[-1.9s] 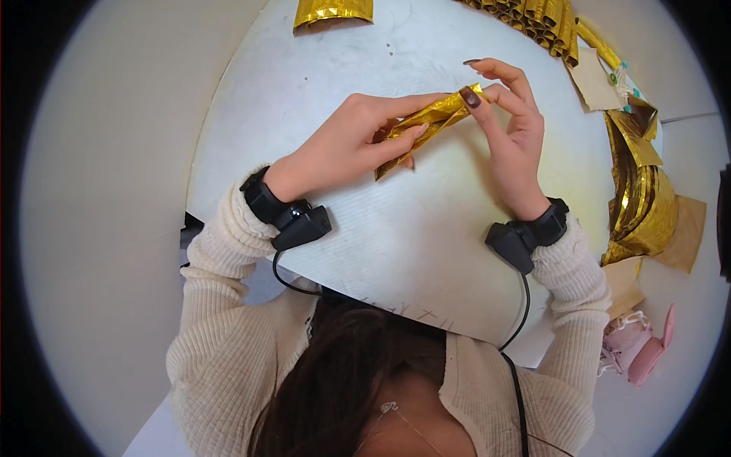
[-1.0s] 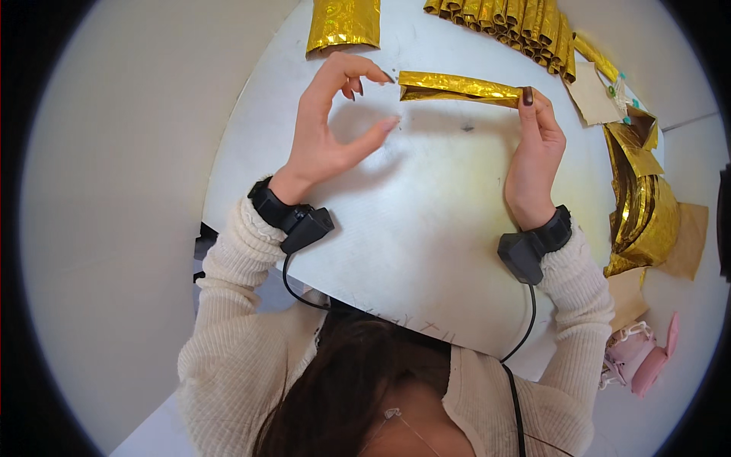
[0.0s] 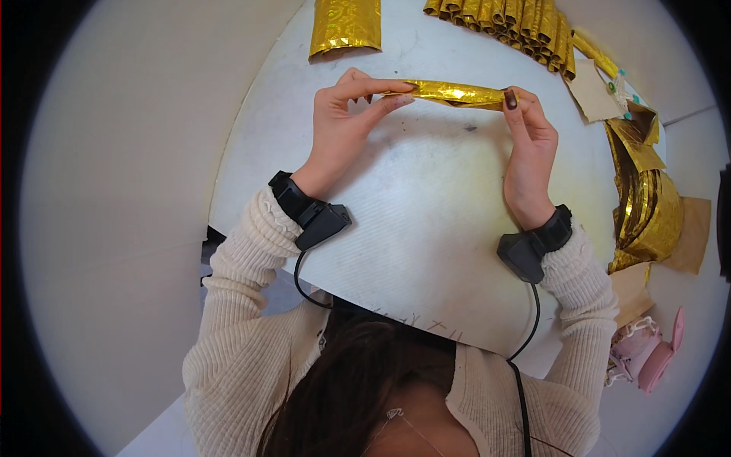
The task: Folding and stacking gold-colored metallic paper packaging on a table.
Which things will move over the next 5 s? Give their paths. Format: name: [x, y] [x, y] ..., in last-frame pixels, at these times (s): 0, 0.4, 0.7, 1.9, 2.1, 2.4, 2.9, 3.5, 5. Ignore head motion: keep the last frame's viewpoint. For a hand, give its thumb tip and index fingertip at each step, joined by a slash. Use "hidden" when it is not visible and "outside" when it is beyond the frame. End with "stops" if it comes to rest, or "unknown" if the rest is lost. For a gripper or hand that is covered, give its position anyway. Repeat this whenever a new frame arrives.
rolled gold foil paper tube: [450, 94] [456, 97] [457, 99] [473, 105] [474, 104] [474, 102] [474, 101] [471, 102] [456, 102]
left hand: [403, 104]/[406, 84] [412, 100]/[414, 97] [412, 99]/[406, 81] [424, 125]/[401, 94] [422, 123]/[400, 94] [418, 123]/[410, 92] [420, 116]/[402, 99] [420, 120]/[419, 101] [407, 100]/[394, 85]
right hand: [507, 98]/[494, 102] [516, 97]/[506, 104] [514, 99]/[510, 108] [541, 104]/[527, 113] [541, 104]/[528, 114] [541, 106]/[529, 112] [542, 105]/[529, 110] [537, 108]/[526, 113] [505, 115]/[504, 110]

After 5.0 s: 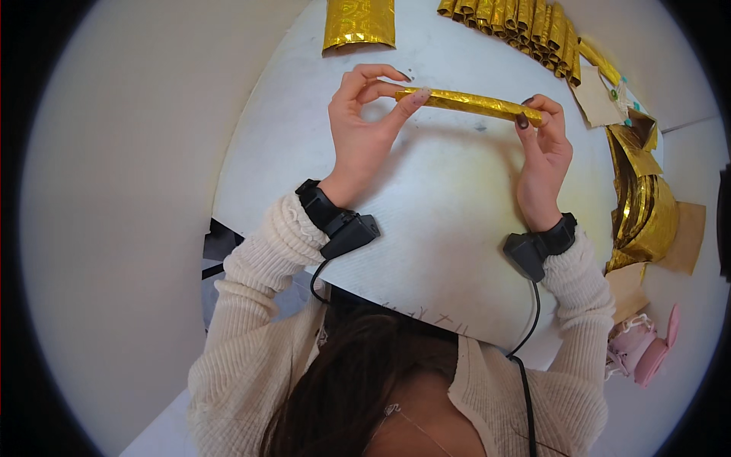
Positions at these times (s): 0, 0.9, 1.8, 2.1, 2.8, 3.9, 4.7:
rolled gold foil paper tube: [469, 104] [477, 103] [489, 96] [491, 99] stops
left hand: [423, 99]/[410, 84] [419, 95]/[407, 77] [433, 86]/[426, 76] [440, 90]/[428, 78] [432, 85]/[421, 80] [432, 91]/[425, 79] [431, 86]/[431, 83]
right hand: [514, 119]/[514, 114] [517, 122]/[519, 121] [523, 124]/[526, 122] [522, 125]/[527, 124] [521, 127]/[525, 125] [526, 123]/[527, 120] [526, 130]/[524, 125]

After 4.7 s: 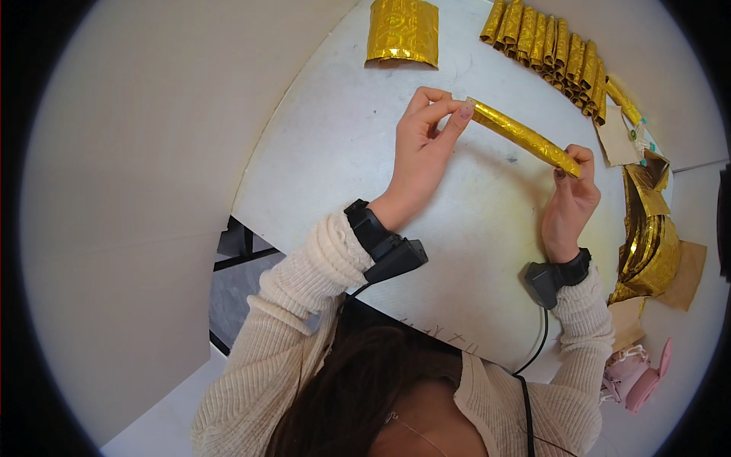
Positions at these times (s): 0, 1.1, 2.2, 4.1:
rolled gold foil paper tube: [525, 137] [521, 133] [515, 139] [496, 173]
left hand: [474, 115]/[473, 111] [471, 112]/[468, 110] [471, 136]/[468, 133] [498, 183]/[507, 143]
right hand: [553, 166]/[552, 161] [554, 156]/[553, 158] [547, 161]/[548, 152] [528, 186]/[536, 179]

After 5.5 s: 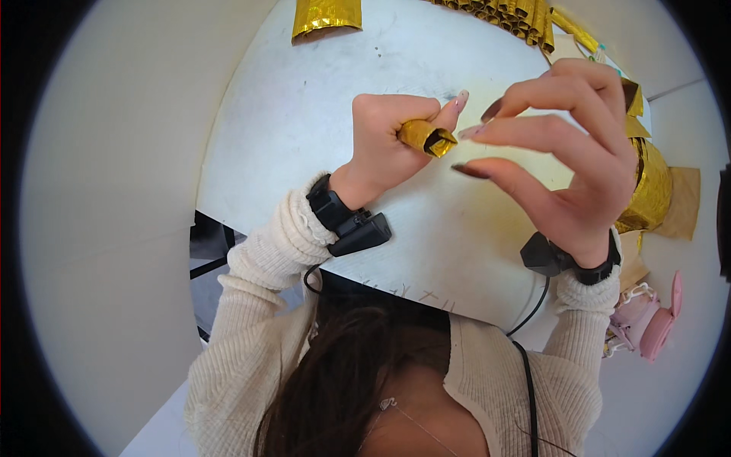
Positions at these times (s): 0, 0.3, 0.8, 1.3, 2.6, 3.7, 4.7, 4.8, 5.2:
rolled gold foil paper tube: [427, 137] [433, 138] [445, 142] [455, 102] outside hidden hidden hidden hidden
gold foil sheet with brown backing: [328, 16] [328, 16] [328, 16] [328, 16] [328, 16] [336, 5] [421, 132] [424, 129] [432, 137]
left hand: [463, 110]/[419, 138] [466, 104]/[424, 133] [472, 167]/[451, 160] [430, 113]/[451, 128] [368, 67]/[378, 58] [342, 31]/[336, 26] [404, 81]/[399, 84] [406, 81]/[401, 81] [413, 90]/[407, 84]
right hand: [484, 167]/[492, 136] [459, 171]/[467, 149] [470, 145]/[496, 132] [494, 101]/[527, 80] outside [476, 59]/[492, 24] [477, 106]/[464, 73] [475, 108]/[458, 80] [473, 100]/[459, 78]

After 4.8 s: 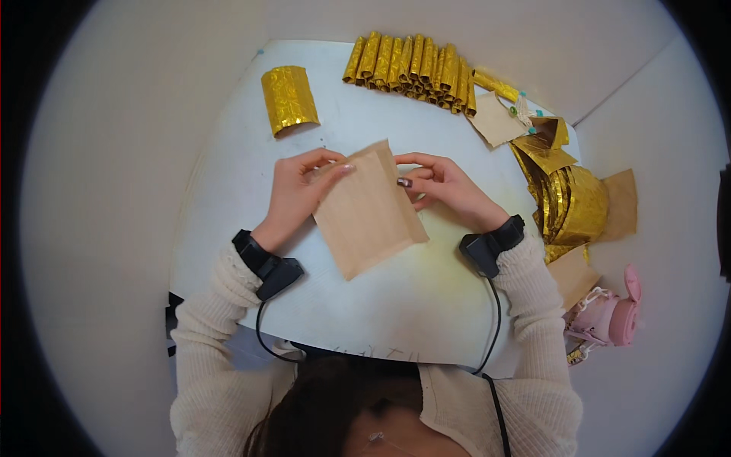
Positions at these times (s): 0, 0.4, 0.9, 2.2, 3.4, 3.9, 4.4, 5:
gold foil sheet with brown backing: [368, 209] [375, 215] [380, 185] [374, 221] [371, 198] [368, 193] [372, 197] [375, 204]
left hand: [348, 170]/[345, 169] [355, 177]/[350, 170] [346, 175]/[345, 153] [358, 205]/[363, 157] [359, 215]/[364, 182] [351, 210]/[356, 184] [351, 196]/[352, 183] [351, 208]/[354, 179]
right hand: [408, 186]/[393, 162] [406, 178]/[394, 159] [409, 176]/[405, 162] [382, 234]/[377, 175] [405, 236]/[392, 208] [398, 210]/[407, 203] [401, 205]/[416, 196] [399, 209]/[403, 198]

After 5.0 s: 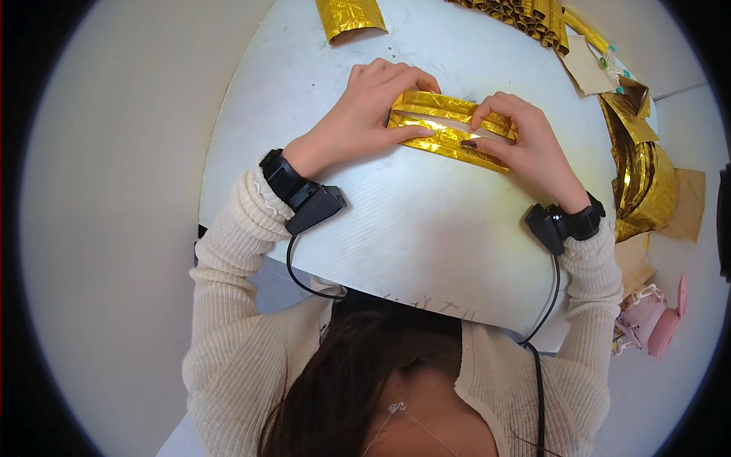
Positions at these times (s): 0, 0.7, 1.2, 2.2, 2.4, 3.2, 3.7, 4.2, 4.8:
gold foil sheet with brown backing: [450, 129] [458, 103] [436, 153] [444, 155] [440, 164] [448, 183] [439, 146] [434, 150] [432, 139]
left hand: [422, 130]/[429, 96] [437, 130]/[431, 115] [427, 101]/[417, 91] [433, 105]/[428, 90] [431, 106]/[431, 95] [430, 133]/[430, 117] [403, 101]/[397, 94] [406, 103]/[417, 100] [403, 98]/[412, 92]
right hand: [479, 139]/[485, 127] [509, 82]/[499, 72] [466, 108]/[482, 96] [481, 110]/[470, 96] [481, 117]/[468, 102] [468, 125]/[461, 104] [487, 237]/[439, 153] [471, 201]/[442, 204] [473, 191]/[445, 185]

